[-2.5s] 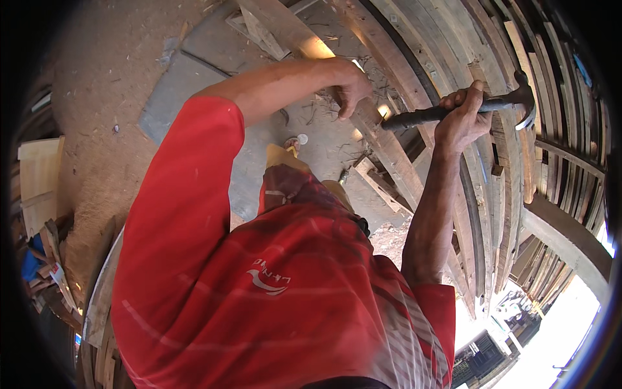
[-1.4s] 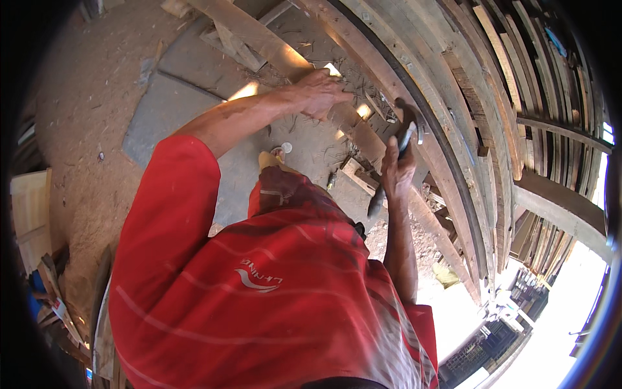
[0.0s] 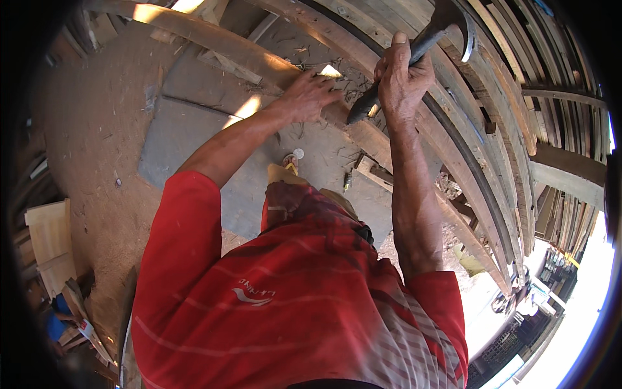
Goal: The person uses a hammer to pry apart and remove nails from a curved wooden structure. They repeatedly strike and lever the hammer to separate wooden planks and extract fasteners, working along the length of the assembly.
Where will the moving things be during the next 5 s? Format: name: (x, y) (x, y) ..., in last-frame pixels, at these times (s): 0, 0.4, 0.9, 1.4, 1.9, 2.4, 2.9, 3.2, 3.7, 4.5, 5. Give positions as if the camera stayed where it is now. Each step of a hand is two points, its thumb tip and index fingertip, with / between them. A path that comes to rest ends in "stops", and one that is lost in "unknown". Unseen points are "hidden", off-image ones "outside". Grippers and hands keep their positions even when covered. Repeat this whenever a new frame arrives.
claw hammer with black handle: (410, 54) (416, 68) (379, 41) (421, 103) (465, 122) (410, 130) (461, 136) (438, 135) (433, 142) (483, 147) (498, 142)
left hand: (320, 112)/(338, 92) (317, 123)/(336, 95) (314, 115)/(333, 90) (310, 116)/(331, 95) (313, 121)/(334, 92) stops
right hand: (401, 34)/(399, 51) (400, 47)/(395, 68) (369, 20)/(373, 37) (402, 86)/(399, 94) (452, 97)/(443, 105) (399, 141)/(399, 145) (445, 145)/(436, 132) (430, 139)/(424, 143) (423, 142)/(421, 153) (483, 138)/(464, 138) (503, 125)/(490, 129)

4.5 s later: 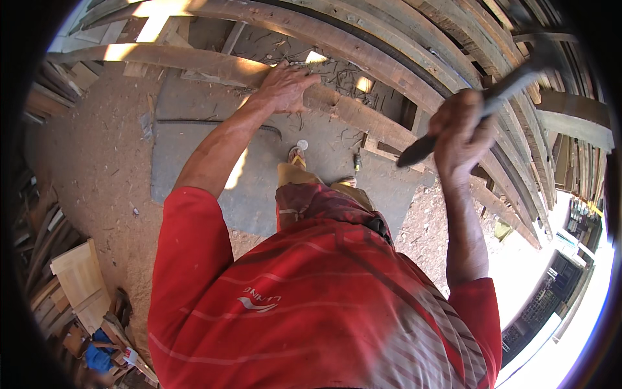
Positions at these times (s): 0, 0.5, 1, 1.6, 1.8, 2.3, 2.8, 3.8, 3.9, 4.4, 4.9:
claw hammer with black handle: (476, 107) (491, 99) (386, 170) (406, 241) (412, 256) (455, 270) (513, 213) (481, 178) (481, 178) (492, 182) (503, 231)
long reddish-brown wooden beam: (371, 122) (370, 121) (391, 133) (463, 178) (478, 186) (462, 171) (510, 214) (476, 191) (476, 191) (486, 193) (486, 193)
pale green plastic scrap: (499, 227) (499, 227) (499, 227) (499, 227) (499, 227) (499, 227) (499, 227) (485, 221) (484, 227) (476, 278) (476, 278)
left hand: (302, 113)/(314, 81) (302, 115)/(314, 82) (296, 111)/(307, 79) (399, 159)/(417, 130) (428, 172)/(450, 150) (417, 154)/(436, 133) (501, 239)/(500, 216) (468, 201)/(478, 177) (470, 200)/(479, 176) (492, 195)/(483, 182) (499, 236)/(504, 228)
right hand: (473, 98)/(453, 101) (493, 78)/(479, 85) (382, 187)/(387, 188) (402, 251)/(398, 252) (410, 265)/(405, 265) (452, 271)/(452, 271) (506, 226)/(511, 218) (486, 223)/(482, 219) (488, 232)/(483, 232) (478, 259)/(474, 258) (505, 245)/(501, 232)

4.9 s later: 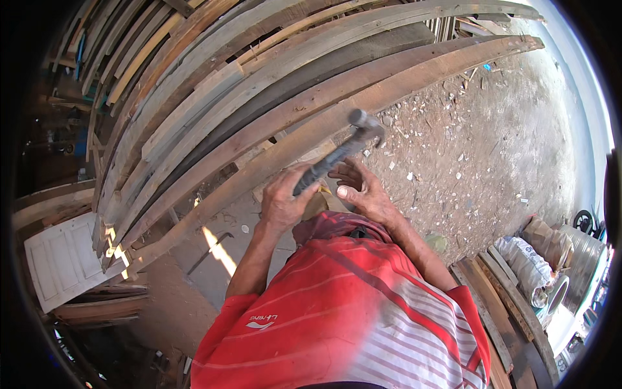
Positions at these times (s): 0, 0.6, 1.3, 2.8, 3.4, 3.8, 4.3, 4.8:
claw hammer with black handle: (323, 167) (409, 216) (393, 209) (496, 184) (480, 116) (482, 111) (514, 67) (529, 83)
long reddish-brown wooden beam: (251, 175) (266, 165) (274, 180) (275, 154) (322, 124) (328, 134) stops
left hand: (317, 185)/(309, 167) (329, 147)/(322, 107) (248, 211)/(247, 180) (381, 111)/(371, 77) (412, 105)/(403, 76) (417, 116)/(403, 87) (415, 114)/(393, 85) (397, 114)/(393, 82)
right hand: (343, 182)/(340, 162) (421, 201)/(417, 207) (405, 192)/(399, 200) (496, 169)/(490, 174) (471, 117)/(470, 120) (476, 114)/(475, 115) (513, 70)/(504, 72) (530, 83)/(520, 88)

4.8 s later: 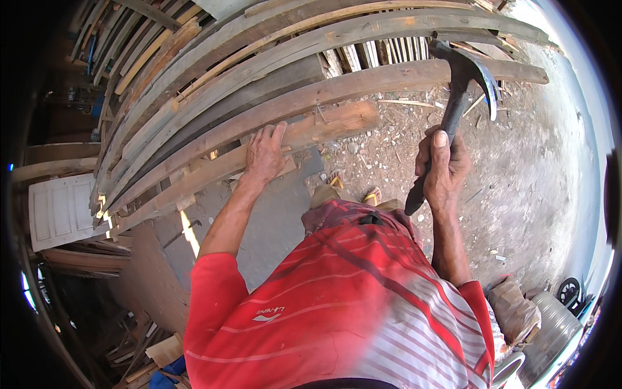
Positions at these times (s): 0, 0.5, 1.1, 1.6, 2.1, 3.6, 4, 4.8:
claw hammer with black handle: (447, 131) (447, 156) (435, 142) (444, 81) (295, 4) (298, 74) (345, 34) (391, 80)
left hand: (287, 157)/(283, 124) (282, 160)/(288, 141) (284, 164)/(286, 132) (295, 151)/(288, 119) (298, 145)/(291, 120) (299, 145)/(296, 124) (298, 145)/(292, 124) (304, 153)/(286, 127)
right hand: (440, 132)/(430, 138) (441, 150)/(435, 160) (427, 137)/(422, 148) (443, 59)/(423, 59) outside (260, 80)/(283, 73) (331, 8)/(327, 16) (373, 100)/(377, 97)

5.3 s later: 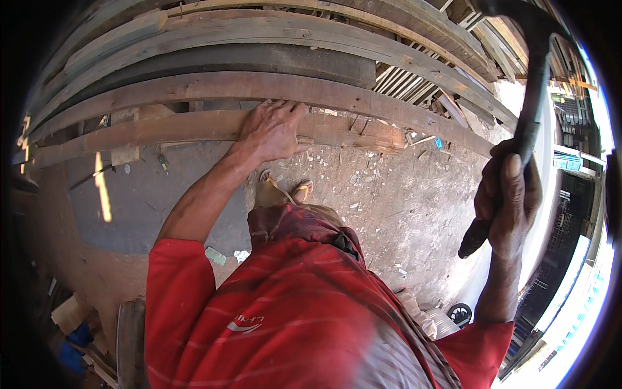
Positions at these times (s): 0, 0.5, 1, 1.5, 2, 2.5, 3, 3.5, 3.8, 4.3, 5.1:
claw hammer with black handle: (518, 151) (496, 141) (448, 171) (423, 200) (487, 139) (431, 94) (424, 89) (415, 54) (371, 59) (435, 132) (471, 101)
right hand: (518, 155)/(497, 158) (496, 143)/(485, 161) (447, 175)/(447, 189) (415, 197)/(416, 213) (514, 119)/(488, 119) (460, 74)/(448, 81) (448, 61)/(439, 75) (402, 30)/(402, 50) (335, 52)/(348, 57) (423, 119)/(424, 129) (461, 78)/(450, 90)

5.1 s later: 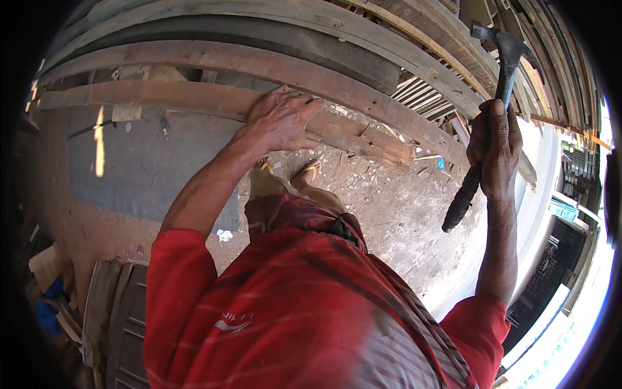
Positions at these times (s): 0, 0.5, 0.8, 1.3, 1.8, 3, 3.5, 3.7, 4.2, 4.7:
claw hammer with black handle: (491, 131) (477, 141) (491, 138) (486, 148) (478, 161) (285, 163) (213, 135) (188, 114) (177, 91) (134, 129)
long reddish-brown wooden beam: (177, 94) (176, 97) (177, 97) (175, 101) (178, 101) (107, 92) stops
left hand: (316, 148)/(315, 104) (314, 157)/(318, 109) (313, 153)/(317, 107) (312, 154)/(313, 111) (310, 156)/(311, 114) (215, 196)/(208, 177) (191, 183)/(186, 170) (174, 172)/(169, 161) (100, 136)/(99, 138) (60, 120)/(75, 120)
right hand: (487, 106)/(471, 115) (464, 121)/(457, 137) (495, 113)/(485, 131) (496, 115)/(486, 131) (485, 130)/(476, 145) (271, 169)/(278, 156) (197, 136)/(207, 126) (178, 121)/(187, 114) (167, 99)/(178, 92) (125, 124)/(142, 111)

